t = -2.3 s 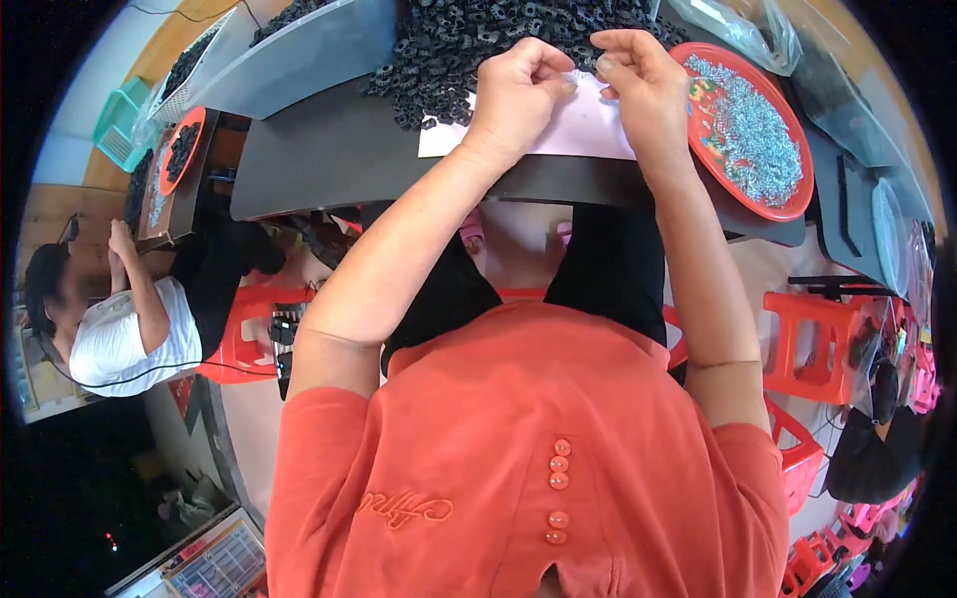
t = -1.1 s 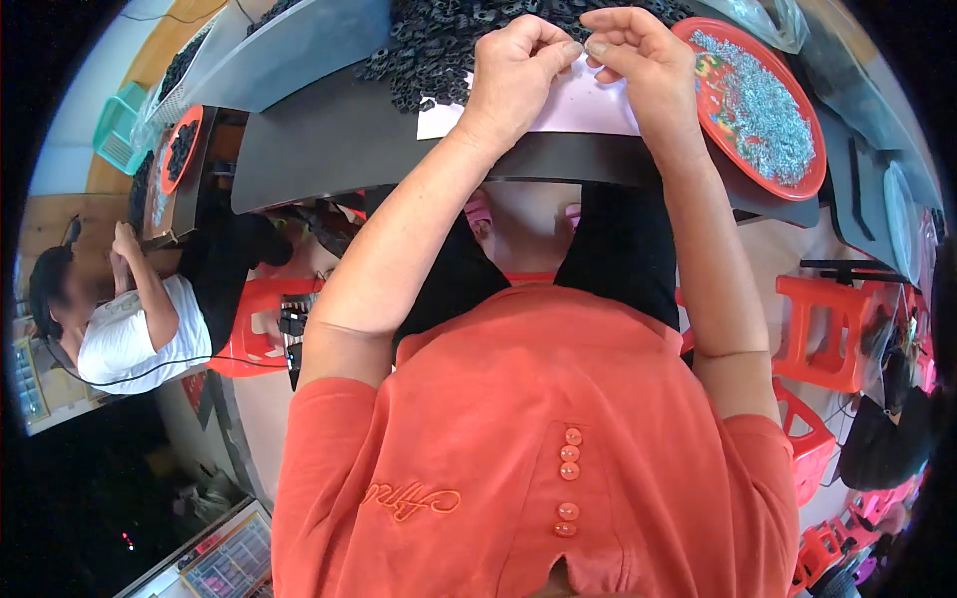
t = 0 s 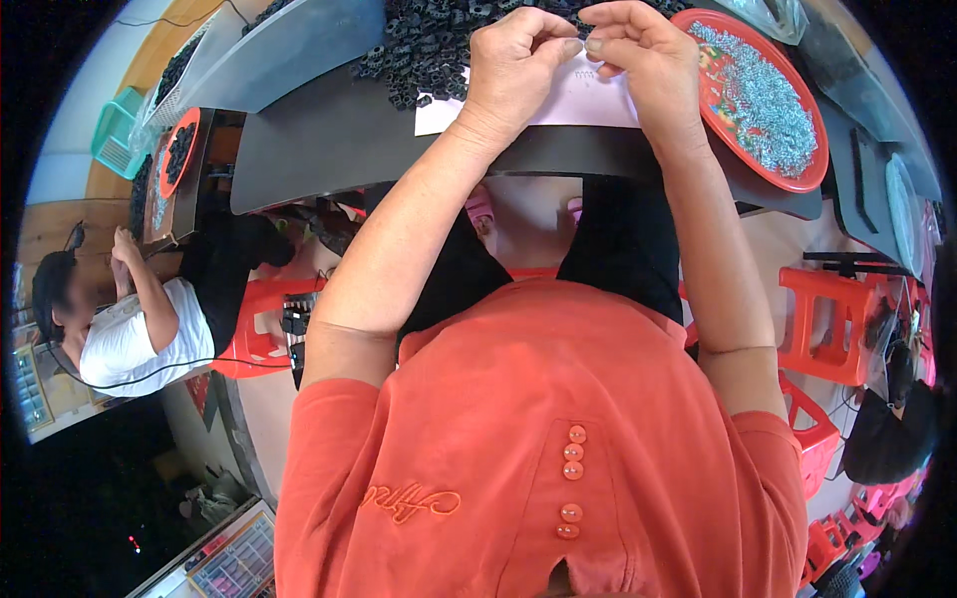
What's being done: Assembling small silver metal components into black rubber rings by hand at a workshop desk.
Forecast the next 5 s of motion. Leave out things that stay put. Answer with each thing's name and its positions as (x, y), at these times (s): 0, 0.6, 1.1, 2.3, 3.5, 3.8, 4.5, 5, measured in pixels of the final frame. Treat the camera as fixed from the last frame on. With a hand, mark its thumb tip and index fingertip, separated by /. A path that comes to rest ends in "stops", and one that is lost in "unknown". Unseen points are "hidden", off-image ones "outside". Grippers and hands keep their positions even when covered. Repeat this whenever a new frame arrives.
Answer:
black rubber ring: (583, 30) (535, 30) hidden hidden hidden hidden hidden hidden
black rubber ring: hidden hidden (538, 31) (536, 48) (476, 72) stops
left hand: (572, 44)/(563, 36) (519, 7)/(523, 22) (522, 31)/(521, 20) (544, 60)/(538, 51) (481, 80)/(478, 73) stops
right hand: (596, 44)/(585, 22) (544, 3)/(538, 1) (665, 16)/(655, 2) (553, 34)/(544, 32) (526, 83)/(523, 72) (529, 83)/(520, 73) (488, 63)/(482, 57) (495, 67)/(486, 63)

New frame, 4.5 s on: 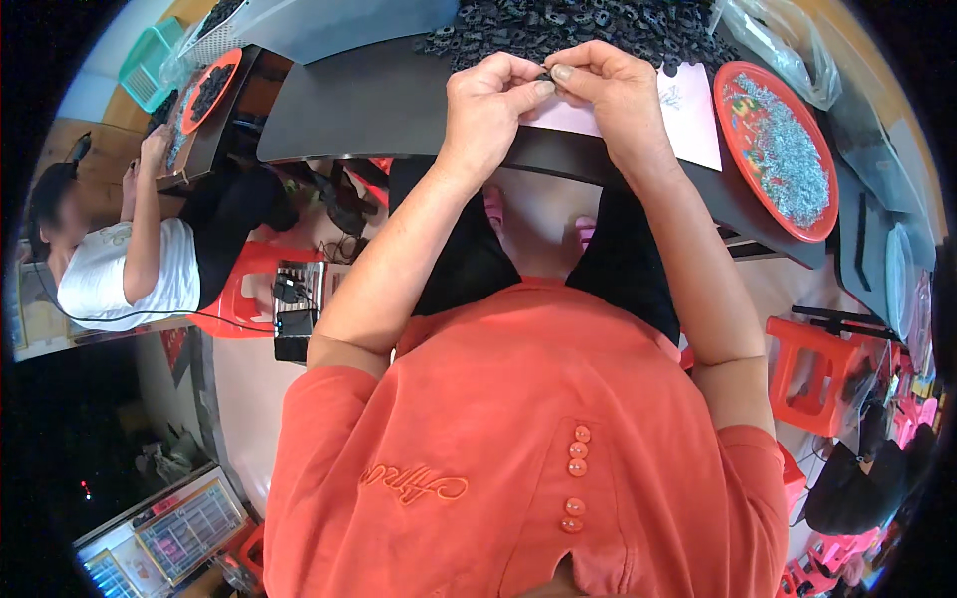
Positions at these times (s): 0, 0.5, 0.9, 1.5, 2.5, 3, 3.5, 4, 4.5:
black rubber ring: (546, 76) (548, 77) (566, 65) (577, 68) (587, 77) (586, 70) (587, 74) (580, 70) (589, 69)
left hand: (549, 81)/(547, 76) (550, 82)/(548, 78) (568, 74)/(567, 71) (575, 79)/(570, 76) (588, 88)/(575, 86) (584, 78)/(578, 73) (582, 81)/(579, 73) (575, 79)/(571, 73) (587, 78)/(586, 70)
right hand: (556, 69)/(550, 62) (562, 74)/(552, 68) (579, 66)/(571, 58) (588, 70)/(584, 58) (594, 84)/(594, 71) (595, 78)/(592, 65) (602, 70)/(595, 61) (585, 76)/(589, 64) (606, 73)/(600, 64)

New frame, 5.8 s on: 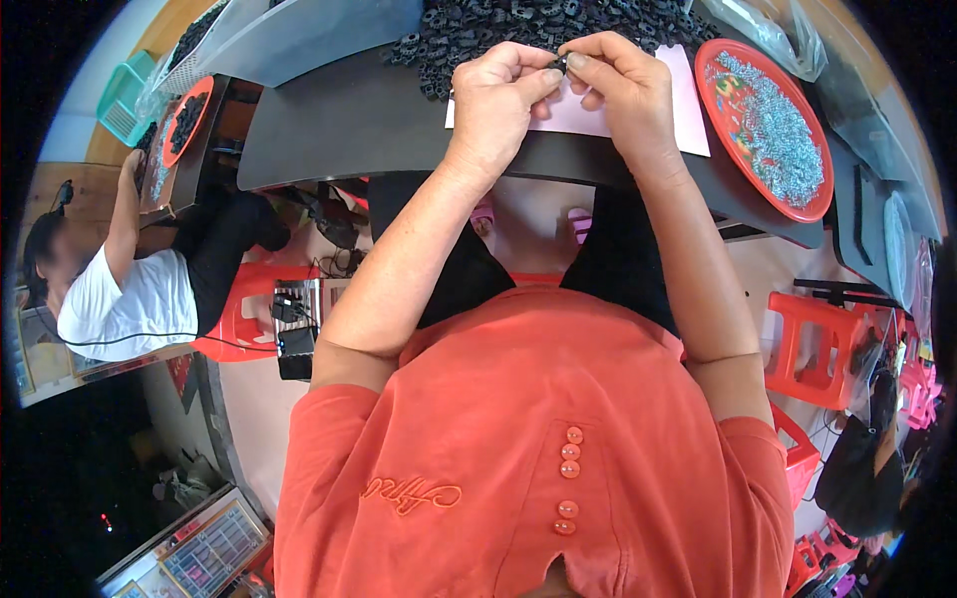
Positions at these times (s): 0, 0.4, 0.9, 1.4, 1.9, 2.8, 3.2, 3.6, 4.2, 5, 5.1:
left hand: (558, 71)/(555, 64) (551, 65)/(553, 61) (560, 70)/(562, 64) (560, 70)/(557, 66) (560, 73)/(562, 71) (557, 81)/(555, 78) (552, 76)/(549, 75) (547, 60)/(547, 60) (564, 77)/(569, 86) (604, 37)/(609, 29) (635, 47)/(632, 40)
right hand: (576, 61)/(564, 55) (572, 56)/(560, 50) (573, 50)/(564, 51) (563, 52)/(553, 47) (573, 60)/(567, 54) (572, 75)/(573, 65) (566, 67)/(561, 56) (544, 80)/(553, 43) (563, 95)/(568, 71) unknown

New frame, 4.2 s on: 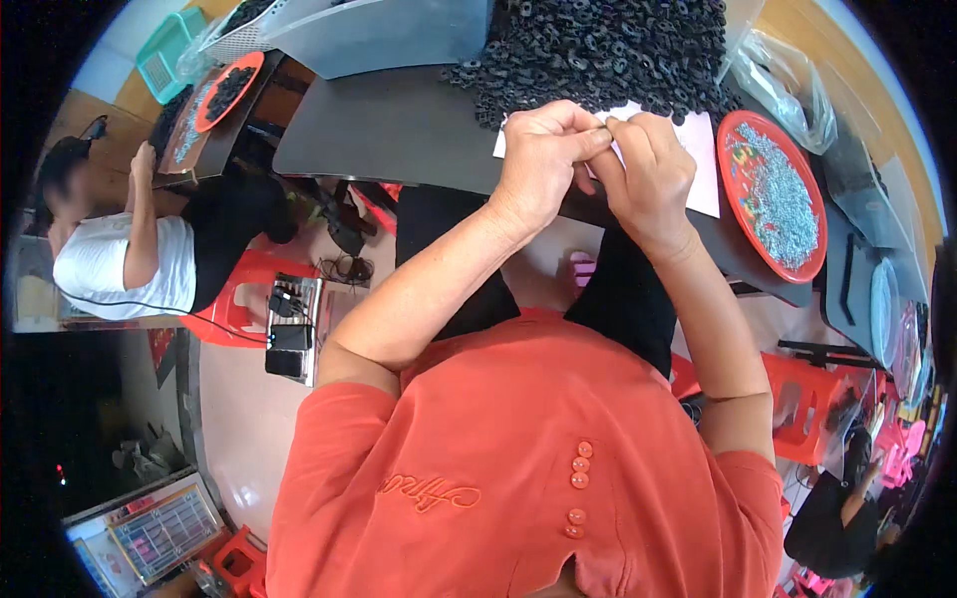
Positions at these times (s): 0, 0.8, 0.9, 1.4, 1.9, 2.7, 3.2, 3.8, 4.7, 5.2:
left hand: (603, 126)/(605, 135) (641, 95)/(647, 88) (665, 107)/(664, 101) (658, 107)/(649, 103) (615, 121)/(616, 109) (603, 130)/(599, 120) (595, 132)/(592, 118) (599, 144)/(592, 132) (599, 149)/(593, 139) (594, 138)/(585, 129)

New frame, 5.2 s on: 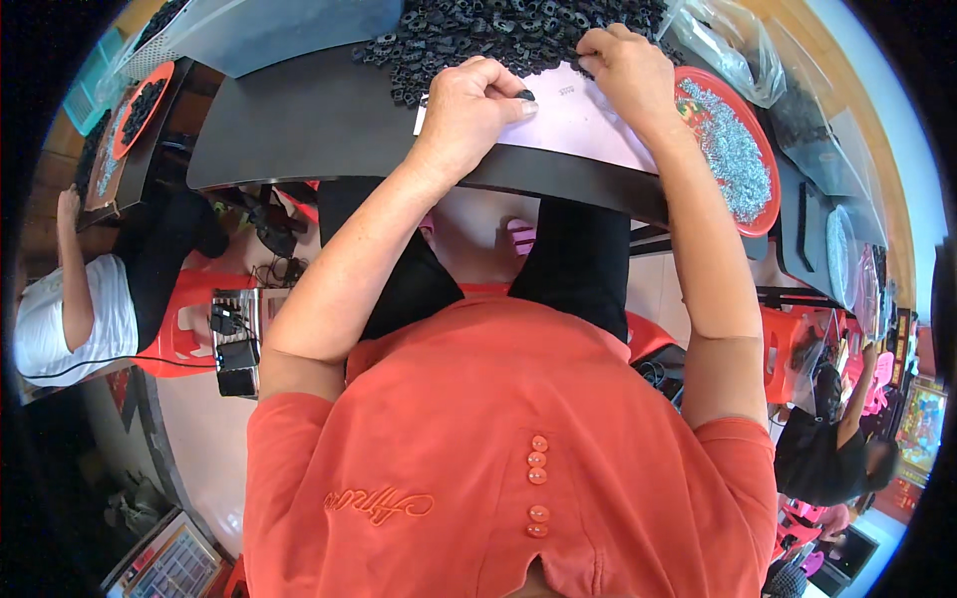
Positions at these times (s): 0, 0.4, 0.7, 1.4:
right hand: (591, 57)/(584, 41) (603, 68)/(597, 62) (561, 67)/(546, 56) (542, 68)/(540, 58)

